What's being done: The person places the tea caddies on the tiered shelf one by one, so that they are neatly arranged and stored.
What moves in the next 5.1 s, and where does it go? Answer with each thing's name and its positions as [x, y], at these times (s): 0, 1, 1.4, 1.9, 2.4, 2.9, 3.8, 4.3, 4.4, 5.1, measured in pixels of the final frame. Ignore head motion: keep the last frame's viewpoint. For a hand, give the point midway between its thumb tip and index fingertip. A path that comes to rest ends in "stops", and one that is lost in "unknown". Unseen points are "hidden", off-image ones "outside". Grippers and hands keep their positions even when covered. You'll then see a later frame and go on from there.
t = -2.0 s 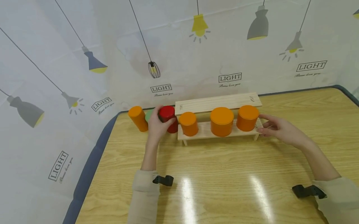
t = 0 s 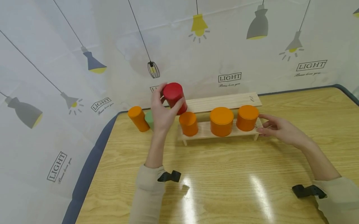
tall red tea caddy: [176, 98] [181, 96] stops
left hand: [176, 91] [180, 88] [182, 88] [180, 90] [170, 94] [161, 101] [159, 111] [159, 111] [159, 111] [162, 116]

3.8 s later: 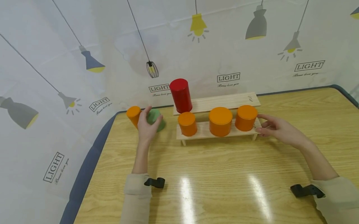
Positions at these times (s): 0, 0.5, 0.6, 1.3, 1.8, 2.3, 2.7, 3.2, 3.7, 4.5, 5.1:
green tea caddy: [155, 120] [155, 120] [155, 120] [157, 122] [158, 124] [157, 125] [155, 124] [152, 116] [155, 114] [187, 113] [208, 104]
left hand: [158, 111] [158, 111] [158, 111] [161, 116] [158, 117] [157, 120] [157, 117] [154, 110] [156, 108] [189, 107] [210, 98]

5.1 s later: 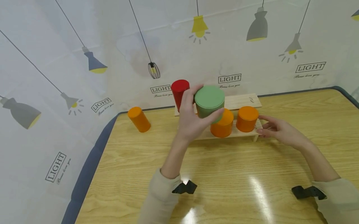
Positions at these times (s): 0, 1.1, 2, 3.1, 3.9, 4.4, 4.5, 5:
green tea caddy: [210, 105] [218, 95] stops
left hand: [211, 99] [218, 88] [218, 88] [217, 84] [218, 89] [198, 96] [193, 97] [168, 102]

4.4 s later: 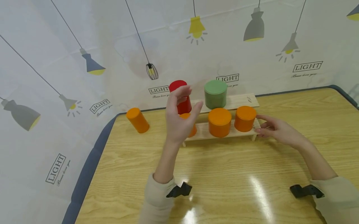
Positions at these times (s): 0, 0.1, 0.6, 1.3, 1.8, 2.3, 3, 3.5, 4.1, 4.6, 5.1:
tall orange tea caddy: [137, 120] [137, 120] [137, 120] [137, 120] [137, 120] [138, 120] [137, 120] [139, 120] [140, 116] [143, 115] [152, 117]
left hand: [195, 96] [190, 98] [166, 103] [147, 108] [143, 110] [141, 111] [137, 113] [140, 112] [140, 107] [143, 104] [151, 105]

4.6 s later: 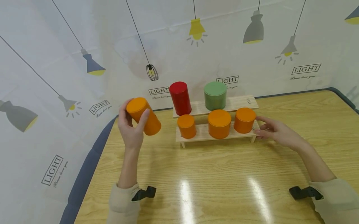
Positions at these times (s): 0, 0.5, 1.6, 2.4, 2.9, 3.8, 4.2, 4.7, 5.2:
tall orange tea caddy: [144, 116] [152, 117] [205, 118] [223, 101] [233, 94] [240, 88] [244, 87] stops
left hand: [143, 105] [152, 106] [206, 107] [224, 91] [233, 84] [239, 79] [244, 77] stops

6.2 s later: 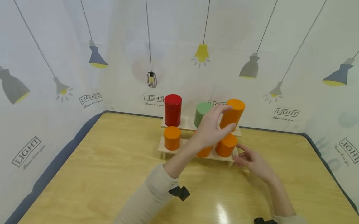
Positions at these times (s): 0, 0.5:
left hand: [231, 116] [202, 136]

